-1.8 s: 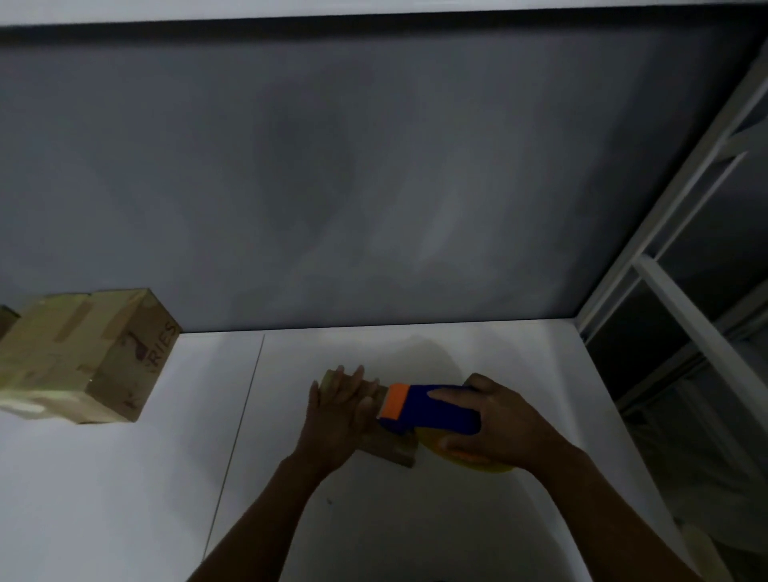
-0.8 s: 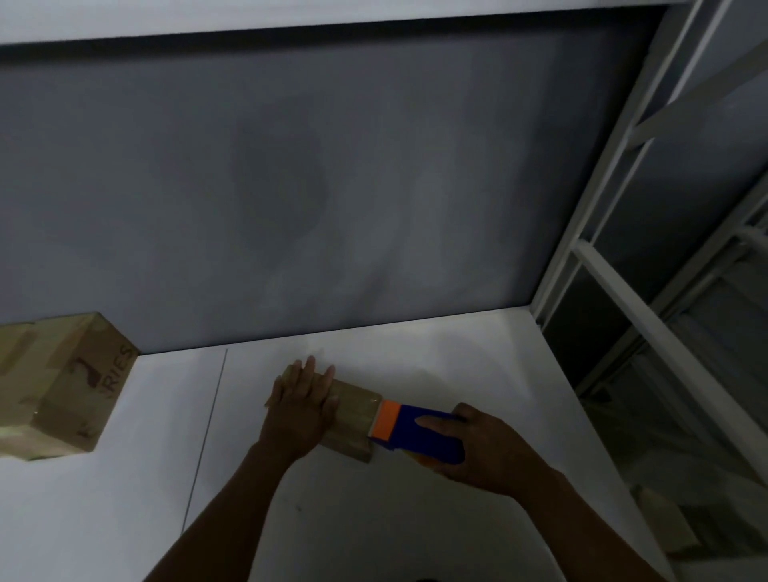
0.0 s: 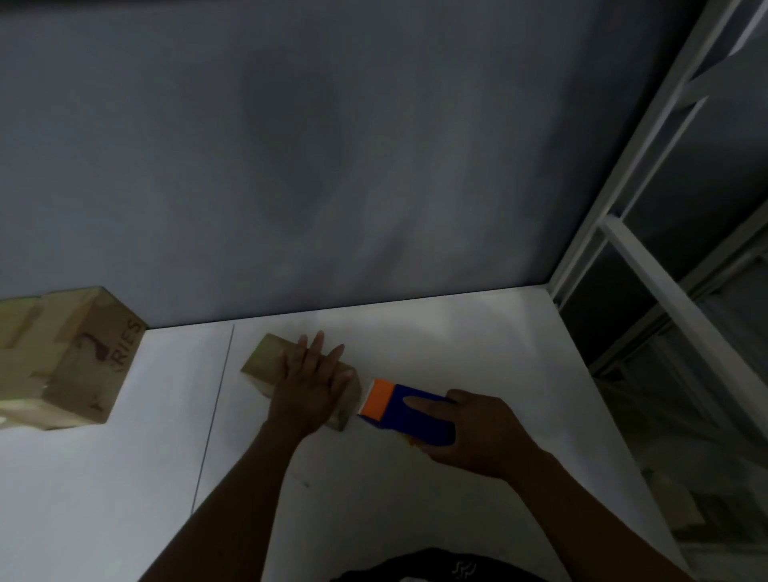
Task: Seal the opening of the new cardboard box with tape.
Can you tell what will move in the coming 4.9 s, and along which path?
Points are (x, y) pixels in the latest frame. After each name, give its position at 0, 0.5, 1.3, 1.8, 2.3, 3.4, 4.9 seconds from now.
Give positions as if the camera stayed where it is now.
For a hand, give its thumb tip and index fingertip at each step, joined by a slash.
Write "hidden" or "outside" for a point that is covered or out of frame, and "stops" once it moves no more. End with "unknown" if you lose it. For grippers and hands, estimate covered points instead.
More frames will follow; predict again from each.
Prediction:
small brown cardboard box: (300, 382) (298, 383) (294, 387) (296, 392) (314, 399) (324, 410) (344, 357)
blue and orange tape dispenser: (415, 416) (419, 420) (393, 419) (434, 403) (471, 369) (465, 383) (466, 380)
left hand: (348, 372)/(338, 350) (349, 377)/(340, 342) (355, 380)/(339, 345) (353, 377)/(331, 342) (365, 402)/(346, 358) (317, 407)/(308, 397) (342, 392)/(337, 356)
right hand: (417, 446)/(408, 395) (420, 452)/(412, 406) (388, 429)/(384, 382) (426, 414)/(441, 364) (450, 403)/(450, 364) (389, 394)/(383, 388) (411, 387)/(427, 360)

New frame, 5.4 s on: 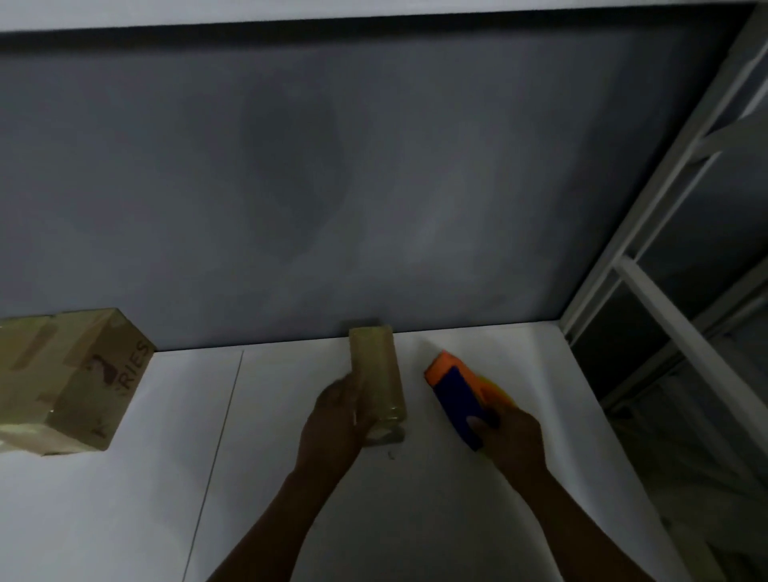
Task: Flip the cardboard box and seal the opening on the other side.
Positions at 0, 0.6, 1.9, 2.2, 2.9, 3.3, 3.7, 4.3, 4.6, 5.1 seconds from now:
small brown cardboard box: (377, 383) (368, 393) (368, 393) (368, 393) (368, 393) (368, 393) (343, 380) (354, 377) (358, 380) (372, 372)
blue and orange tape dispenser: (468, 401) (436, 387) (465, 400) (450, 408) (425, 417) (420, 423) (407, 425) (408, 431) (442, 429) (426, 436)
left hand: (376, 404)/(362, 371) (370, 349)/(373, 350) (346, 393)/(346, 400) (348, 413)/(352, 429) (329, 417)/(333, 432) (321, 420)/(314, 407) (335, 399)/(330, 387) (343, 395)/(331, 368) (346, 394)/(334, 367) (375, 391)/(345, 361)
right hand: (468, 415)/(480, 391) (473, 391)/(454, 367) (467, 427)/(457, 368) (460, 432)/(440, 370) (432, 444)/(419, 388) (427, 449)/(416, 391) (414, 451)/(403, 394) (419, 462)/(407, 403) (448, 458)/(437, 403) (428, 463)/(415, 412)

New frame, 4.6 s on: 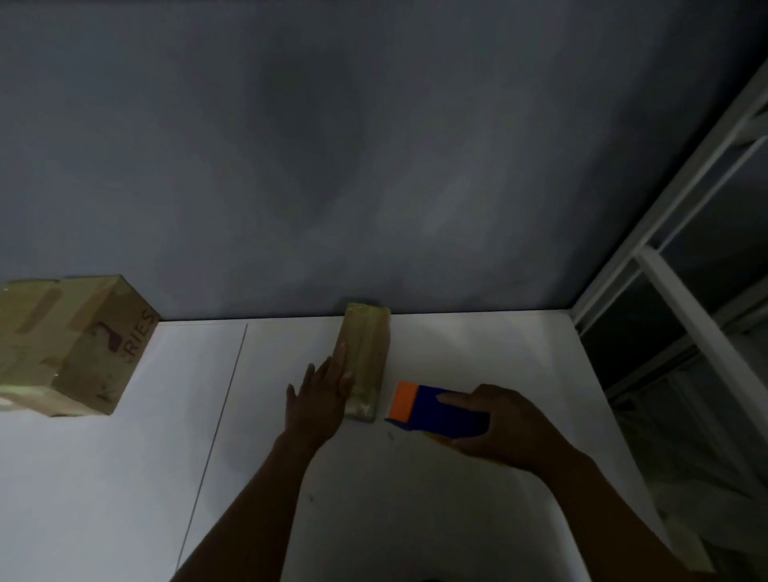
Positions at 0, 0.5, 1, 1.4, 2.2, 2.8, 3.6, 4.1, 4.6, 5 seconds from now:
small brown cardboard box: (361, 361) (376, 354) (381, 353) (381, 355) (372, 357) (375, 366) (372, 367) (373, 367) (371, 380) (360, 384)
blue and orange tape dispenser: (444, 414) (430, 420) (449, 424) (425, 422) (461, 381) (478, 395) (476, 405) stops
left hand: (349, 373)/(338, 346) (378, 372)/(349, 340) (382, 379)/(358, 348) (383, 384)/(358, 342) (376, 380)/(353, 357) (371, 387)/(346, 356) (370, 396)/(350, 360) (374, 395)/(358, 358) (363, 387)/(343, 352) (347, 414)/(342, 384)
right hand: (449, 443)/(441, 387) (428, 447)/(418, 395) (449, 456)/(438, 401) (417, 442)/(409, 391) (450, 439)/(458, 390) (438, 430)/(442, 387) (388, 413)/(384, 418) (399, 416)/(393, 411) (405, 420)/(398, 407) (381, 406)/(376, 377)

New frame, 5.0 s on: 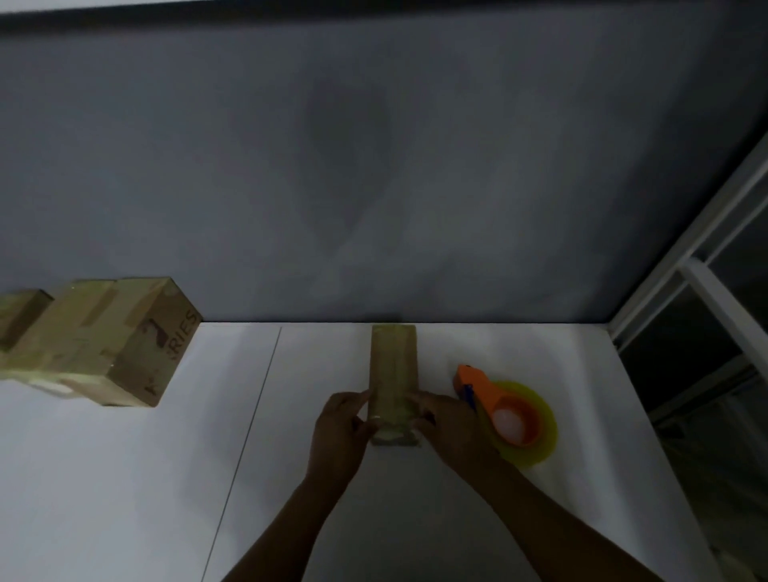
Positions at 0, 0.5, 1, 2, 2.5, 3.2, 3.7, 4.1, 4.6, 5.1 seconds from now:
blue and orange tape dispenser: (505, 416) (505, 416) (505, 416) (505, 416) (505, 416) (505, 415) (503, 398) (494, 385) (485, 401) (489, 403)
left hand: (376, 418)/(372, 387) (375, 419)/(374, 389) (374, 418)/(377, 386) (394, 402)/(373, 367) (369, 413)/(369, 376) (400, 398)/(399, 378) (408, 381)/(400, 365) (408, 320)/(429, 344) (414, 344)/(422, 360) (393, 349)/(392, 358)
right hand: (410, 411)/(405, 383) (401, 421)/(398, 388) (403, 428)/(401, 396) (427, 382)/(433, 379) (436, 397)/(438, 359) (477, 403)/(484, 389) (498, 404)/(503, 381) (517, 373)/(505, 353) (485, 389)/(485, 355) (490, 387)/(481, 366)

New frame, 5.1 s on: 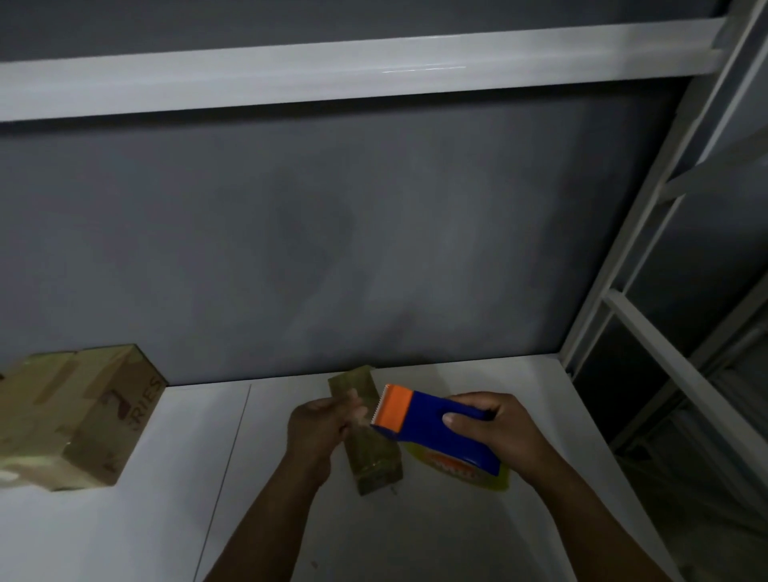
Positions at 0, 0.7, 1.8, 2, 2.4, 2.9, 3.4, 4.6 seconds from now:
small brown cardboard box: (366, 431) (366, 431) (366, 431) (347, 421) (351, 412) (354, 409) (359, 410) (364, 406)
blue and orange tape dispenser: (442, 434) (450, 438) (428, 461) (416, 472) (401, 471) (406, 467) (413, 465) (432, 462)
left hand: (359, 394)/(358, 403) (339, 468)/(347, 465) (320, 467)/(297, 459) (311, 467)/(320, 452) (338, 434)/(326, 413) (354, 442)/(327, 409) (354, 441)/(330, 406) (370, 440)/(342, 405)
right hand: (446, 421)/(438, 402) (440, 422)/(440, 423) (416, 439)/(426, 452) (412, 450)/(422, 464) (402, 451)/(395, 435) (406, 498)/(399, 431) (418, 507)/(405, 435) (428, 472)/(426, 436)

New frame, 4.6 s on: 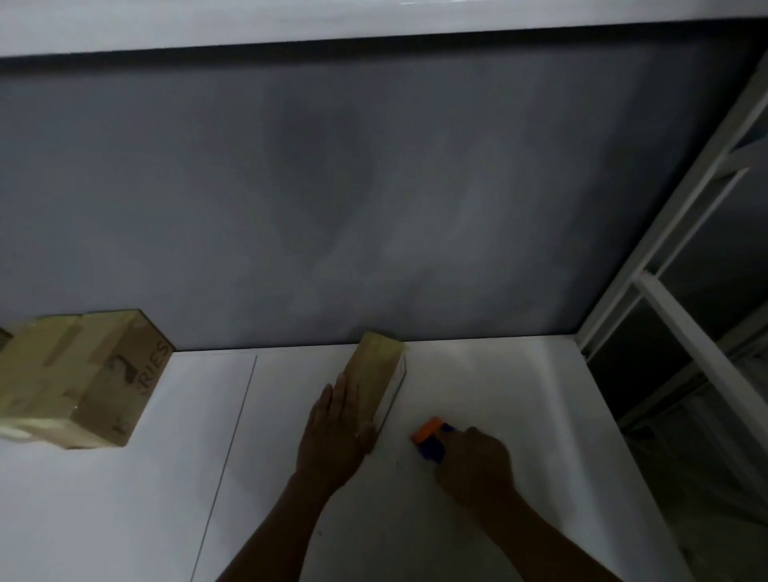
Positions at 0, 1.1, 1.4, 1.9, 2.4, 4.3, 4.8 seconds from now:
small brown cardboard box: (372, 388) (372, 400) (369, 401) (366, 401) (368, 393) (353, 433) (328, 448)
blue and orange tape dispenser: (439, 444) (492, 440) stops
left hand: (377, 419)/(349, 381) (354, 425)/(342, 399) (349, 433)/(352, 424) (356, 441)/(349, 426) (357, 432)/(349, 400) (341, 437)/(304, 383) (299, 451)/(284, 408)
right hand: (435, 453)/(434, 416) (414, 430)/(409, 406) (390, 447)/(385, 417) (386, 431)/(379, 420) (391, 436)/(394, 431) (374, 465)/(398, 399) (332, 476)/(369, 428)

